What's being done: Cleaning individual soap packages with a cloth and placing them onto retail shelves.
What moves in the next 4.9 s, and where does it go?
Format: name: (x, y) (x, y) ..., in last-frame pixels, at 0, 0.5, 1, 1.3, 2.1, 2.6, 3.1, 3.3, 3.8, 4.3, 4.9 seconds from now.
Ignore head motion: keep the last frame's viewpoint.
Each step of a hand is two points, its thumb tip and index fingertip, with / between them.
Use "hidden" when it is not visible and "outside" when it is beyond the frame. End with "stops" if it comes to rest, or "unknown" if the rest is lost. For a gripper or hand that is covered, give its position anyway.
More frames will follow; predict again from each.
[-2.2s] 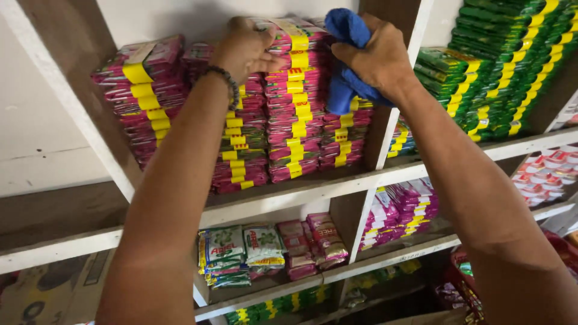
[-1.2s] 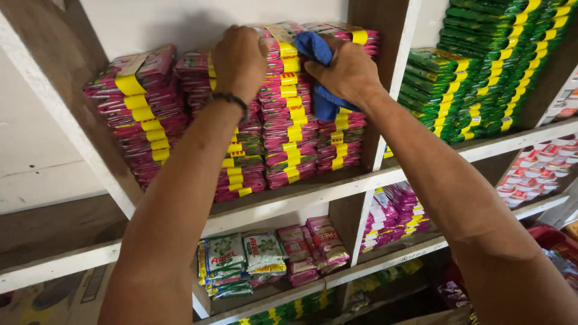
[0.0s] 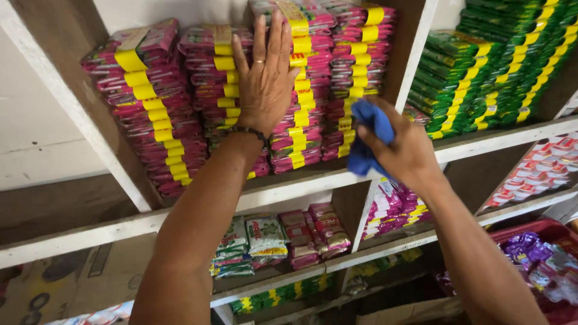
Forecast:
blue cloth: (368, 135) (383, 264) (371, 225) (367, 212) (282, 240) (272, 320) outside outside (340, 316) outside outside
pink soap pack with yellow band: hidden hidden hidden hidden (237, 155) (237, 155) (232, 168) (247, 193) outside outside outside
left hand: (300, 68)/(286, 22) (331, 233)/(336, 207) outside (259, 276)/(255, 280) (259, 229)/(260, 228) (257, 169)/(254, 164) (240, 177)/(240, 173) (243, 205)/(244, 207) outside/(271, 297) outside outside
right hand: (360, 130)/(369, 101) (376, 254)/(376, 242) (381, 279)/(382, 268) (354, 204)/(357, 201) (281, 228)/(279, 225) (277, 301)/(271, 301) (276, 310)/(271, 311) (284, 312)/(279, 310) (343, 296)/(332, 300) outside outside

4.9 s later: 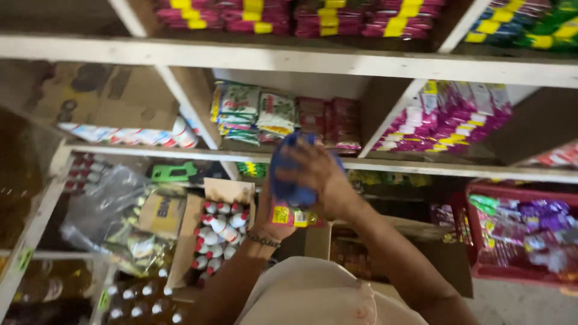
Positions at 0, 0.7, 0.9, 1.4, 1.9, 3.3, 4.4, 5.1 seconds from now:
blue cloth: (296, 172) (271, 221) (286, 155) (272, 234) (303, 159) (320, 189) (280, 212) (303, 170)
pink soap pack with yellow band: (296, 206) (304, 192) (294, 218) (295, 186) (305, 211) (296, 202) (313, 185) (317, 220)
left hand: (269, 174)/(293, 165) (275, 178)/(294, 170) (276, 180)/(294, 175) (276, 201)/(276, 179) (270, 190)/(292, 174) (252, 176)/(288, 164) (285, 205)/(268, 196) (282, 186)/(307, 177)
right hand: (310, 211)/(278, 180) (279, 248)/(252, 228) (284, 174)/(272, 147) (277, 255)/(252, 245) (308, 171)/(294, 145) (324, 225)/(312, 194) (273, 250)/(251, 230) (295, 182)/(283, 154)

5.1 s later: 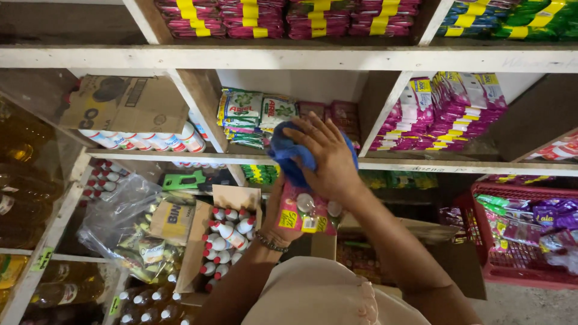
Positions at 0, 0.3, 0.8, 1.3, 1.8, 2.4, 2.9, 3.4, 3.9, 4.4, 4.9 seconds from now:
blue cloth: (303, 153) (279, 180) (308, 157) (305, 172) (340, 155) (374, 159) (388, 162) (377, 189) (307, 167) (292, 211) (296, 166)
pink soap pack with yellow band: (307, 200) (315, 161) (300, 191) (281, 187) (311, 195) (318, 214) (315, 214) (316, 214) (315, 211) (316, 182) (313, 221)
left hand: (282, 171)/(309, 162) (269, 196)/(276, 174) (272, 167)/(299, 158) (265, 170)/(293, 162) (277, 179)/(304, 175) (304, 207)/(322, 210) (282, 193)/(315, 185) (277, 182)/(317, 182) (281, 177)/(308, 171) (282, 171)/(310, 181) (289, 181)/(311, 175)
right hand: (294, 166)/(282, 137) (277, 221)/(257, 195) (310, 169)/(304, 140) (293, 212)/(297, 173) (338, 163)/(344, 145) (403, 152)/(379, 133) (427, 145)/(395, 130) (392, 199)/(381, 163) (318, 186)/(308, 153) (305, 237)/(282, 220) (297, 194)/(282, 167)

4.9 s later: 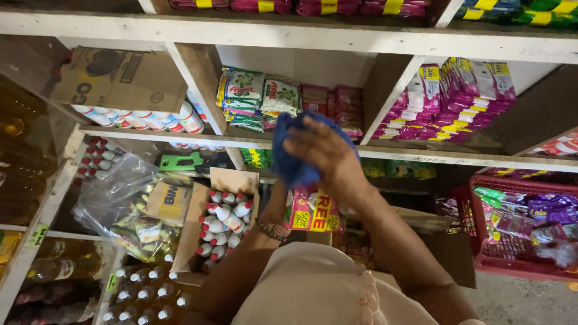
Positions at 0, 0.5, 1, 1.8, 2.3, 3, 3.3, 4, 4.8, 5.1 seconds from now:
blue cloth: (300, 149) (279, 192) (314, 142) (320, 186) (358, 142) (332, 174) (335, 183) (343, 183) (333, 189) (359, 172)
pink soap pack with yellow band: (314, 206) (315, 163) (307, 183) (293, 176) (306, 185) (294, 169) (297, 171) (286, 150) (300, 142) (297, 152)
left hand: (291, 164)/(314, 159) (285, 174)/(303, 167) (267, 155)/(303, 154) (269, 155)/(307, 153) (271, 156)/(302, 152) (287, 163)/(291, 153) (287, 171)/(292, 153) (266, 147)/(280, 133) (279, 146)/(292, 131) (280, 154)/(288, 137)
right hand: (300, 178)/(286, 149) (290, 225)/(264, 206) (325, 160)/(312, 131) (325, 223)/(311, 195) (365, 133)/(362, 127) (331, 186)/(335, 161) (337, 190)/(339, 165) (341, 183)/(342, 164) (322, 183)/(323, 175) (362, 166)/(361, 158)

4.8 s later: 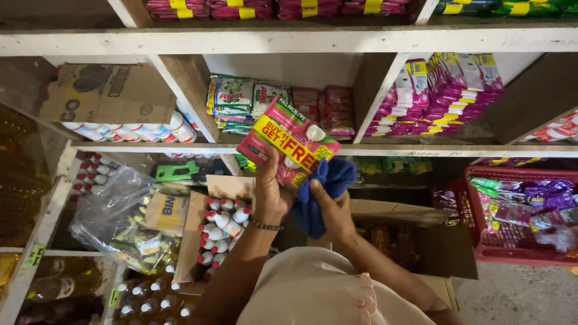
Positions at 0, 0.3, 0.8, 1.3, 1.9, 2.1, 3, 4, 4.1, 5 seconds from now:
blue cloth: (325, 190) (350, 172) (333, 152) (331, 148) (320, 165) (369, 140) (339, 148) (335, 126) (346, 131) (297, 136)
pink soap pack with yellow band: (289, 144) (286, 155) (304, 167) (306, 173) (312, 171) (315, 170) (309, 175) (294, 154) (285, 146) (277, 147)
left hand: (268, 150)/(281, 134) (270, 158)/(277, 140) (316, 186)/(306, 154) (315, 193)/(315, 163) (315, 196)/(311, 169) (316, 192)/(312, 156) (310, 194)/(309, 160) (284, 157)/(284, 138) (267, 143)/(276, 130) (257, 137)/(296, 125)
right hand: (314, 184)/(314, 177) (351, 165)/(351, 158) (324, 178)/(326, 153) (327, 166)/(323, 146) (307, 196)/(306, 166) (368, 138)/(370, 124) (340, 152)/(338, 132) (334, 134)/(336, 112) (347, 130)/(348, 112) (300, 165)/(284, 126)

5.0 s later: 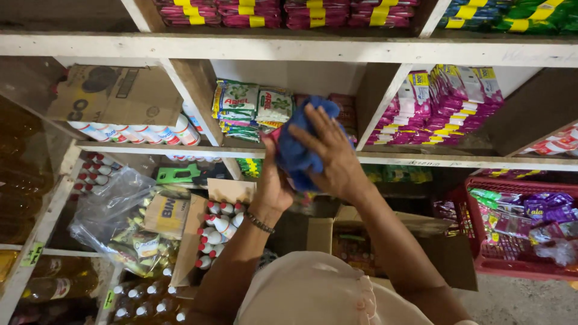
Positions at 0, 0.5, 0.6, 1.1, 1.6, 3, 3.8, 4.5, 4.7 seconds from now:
blue cloth: (303, 143) (300, 188) (300, 179) (295, 185) (331, 154) (361, 133) (312, 163) (310, 156) (331, 139)
pink soap pack with yellow band: (282, 153) (297, 145) (296, 140) (289, 141) (284, 148) (302, 158) (285, 160) (286, 172) (307, 171)
left hand: (262, 142)/(301, 131) (256, 142)/(296, 140) (263, 145)/(297, 143) (250, 142)/(290, 147) (247, 145)/(277, 128) (280, 160)/(299, 148) (266, 157)/(302, 148) (275, 163)/(305, 153) (307, 175)/(310, 159)
right hand: (305, 171)/(290, 132) (311, 214)/(282, 190) (312, 212)/(282, 184) (307, 210)/(278, 186) (335, 177)/(319, 146) (357, 138)/(370, 110) (312, 194)/(300, 160) (305, 187)/(298, 151) (328, 151)/(327, 119)

